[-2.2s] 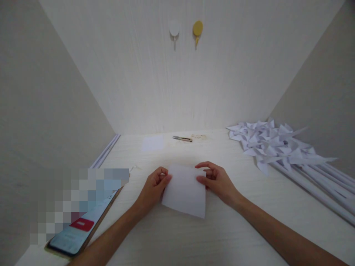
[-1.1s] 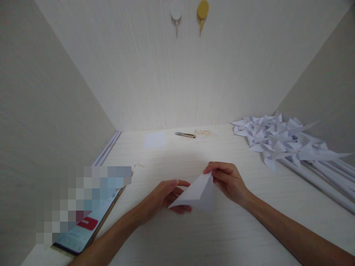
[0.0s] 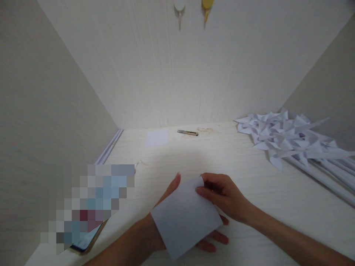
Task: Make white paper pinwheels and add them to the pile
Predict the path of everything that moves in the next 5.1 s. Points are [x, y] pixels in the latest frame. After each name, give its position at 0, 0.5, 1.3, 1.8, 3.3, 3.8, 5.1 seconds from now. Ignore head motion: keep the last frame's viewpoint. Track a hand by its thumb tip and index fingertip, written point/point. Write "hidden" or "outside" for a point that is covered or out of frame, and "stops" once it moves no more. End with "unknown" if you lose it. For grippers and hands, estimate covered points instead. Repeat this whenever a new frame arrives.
white square paper sheet: [186, 217] [192, 229] [199, 228] [199, 228] [198, 227] [188, 236] [190, 182]
left hand: [181, 177]/[223, 205] [213, 206]/[214, 216] [221, 224]/[207, 230] [219, 214]/[211, 222] [212, 219]/[211, 223] [214, 236]/[206, 243] [197, 193]/[190, 178]
right hand: [196, 189]/[202, 197] [193, 192]/[196, 197] [203, 198]/[197, 206] [203, 198]/[196, 204] [191, 202]/[193, 211] [207, 220]/[193, 206] [202, 170]/[204, 175]

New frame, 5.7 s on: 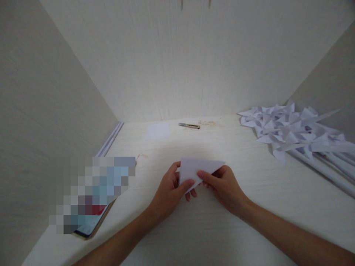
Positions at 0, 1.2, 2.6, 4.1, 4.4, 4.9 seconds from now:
white square paper sheet: [194, 171] [194, 163] [196, 167] [193, 165] [190, 169] [191, 170]
left hand: [197, 178]/[191, 168] [177, 167]/[175, 162] [172, 161]/[172, 159] [169, 160]/[172, 161] [181, 175]/[183, 171] [185, 176]/[183, 180]
right hand: [197, 172]/[204, 181] [198, 170]/[196, 168] [194, 177]/[197, 180] [193, 176]/[196, 180] [194, 180]/[193, 178] [193, 185]/[191, 177]

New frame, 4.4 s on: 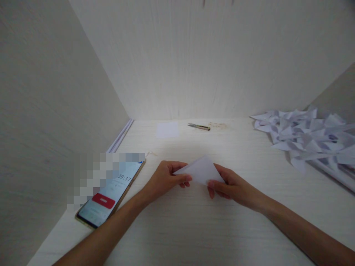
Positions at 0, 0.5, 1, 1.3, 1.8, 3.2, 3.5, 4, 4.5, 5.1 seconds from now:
white square paper sheet: [201, 171] [202, 173] [201, 174] [200, 173] [202, 175] [200, 159] [201, 159] [203, 159] [203, 160] [201, 165]
left hand: [192, 177]/[194, 172] [196, 178]/[193, 182] [197, 180]/[192, 183] [195, 176]/[193, 183] [188, 183]/[190, 187] [192, 171]/[194, 174] [191, 170]/[194, 174] [195, 168]/[196, 174] [195, 170]/[196, 174] [203, 173]/[203, 174]
right hand: [205, 183]/[203, 180] [204, 188]/[202, 179] [205, 186]/[202, 180] [205, 186]/[202, 178] [205, 185]/[202, 177] [224, 154]/[215, 162] [223, 153]/[216, 159] [222, 159]/[217, 163] [223, 155]/[216, 164] [221, 158]/[214, 169]

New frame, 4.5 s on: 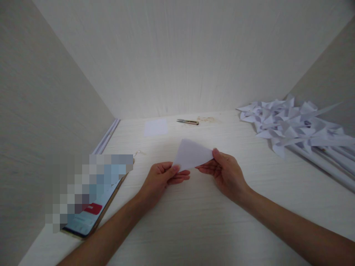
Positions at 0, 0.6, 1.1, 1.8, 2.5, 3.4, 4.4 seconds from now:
white square paper sheet: [191, 154] [189, 159] [189, 157] [176, 157] [203, 151] [210, 150] [199, 149]
left hand: [184, 165]/[185, 169] [191, 167]/[192, 168] [190, 167]/[189, 166] [186, 168]/[180, 168] [181, 163]/[175, 155] [188, 154]/[187, 169] [189, 153]/[185, 172]
right hand: [210, 148]/[204, 157] [208, 150]/[202, 162] [199, 159]/[193, 172] [222, 139]/[216, 148] [208, 153]/[214, 168] [211, 155]/[216, 168] [218, 148]/[224, 161]

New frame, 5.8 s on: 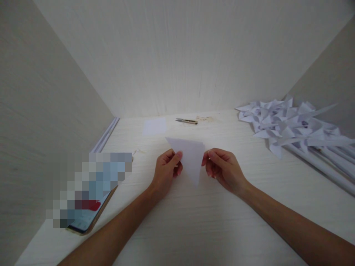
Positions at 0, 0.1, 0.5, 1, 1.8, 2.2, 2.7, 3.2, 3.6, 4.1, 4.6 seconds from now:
white square paper sheet: [191, 156] [193, 157] [194, 169] [194, 166] [203, 182] [207, 179] [208, 166] [202, 162] [198, 166] [196, 162] [192, 160]
left hand: [184, 152]/[182, 161] [186, 153]/[184, 162] [189, 155]/[186, 167] [202, 172]/[187, 145] [213, 201]/[208, 156] [213, 200]/[204, 154] [210, 185]/[201, 150] [181, 158]/[196, 161] [181, 152]/[178, 171] [194, 161]/[187, 161] [185, 156]/[181, 143]
right hand: [207, 152]/[205, 161] [204, 156]/[204, 164] [206, 156]/[204, 167] [199, 160]/[200, 168] [204, 157]/[209, 169] [209, 151]/[213, 163] [211, 146]/[205, 150] [209, 151]/[201, 147] [198, 161]/[202, 159] [198, 160]/[203, 164] [197, 157]/[194, 158]

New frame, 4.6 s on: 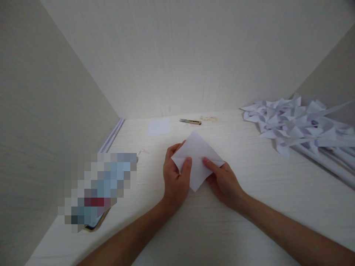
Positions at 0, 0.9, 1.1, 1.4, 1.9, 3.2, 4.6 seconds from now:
white square paper sheet: [196, 160] [198, 157] [197, 158] [194, 158] [203, 169] [196, 163] [196, 169]
left hand: [189, 156]/[186, 144] [201, 167]/[194, 140] [201, 166]/[192, 140] [200, 164]/[188, 139] [196, 159]/[189, 138] [196, 165]/[187, 165] [198, 170]/[192, 183]
right hand: [202, 157]/[198, 158] [201, 173]/[202, 145] [200, 175]/[200, 147] [200, 178]/[195, 149] [198, 165]/[188, 150] [198, 167]/[197, 169] [199, 166]/[199, 173]

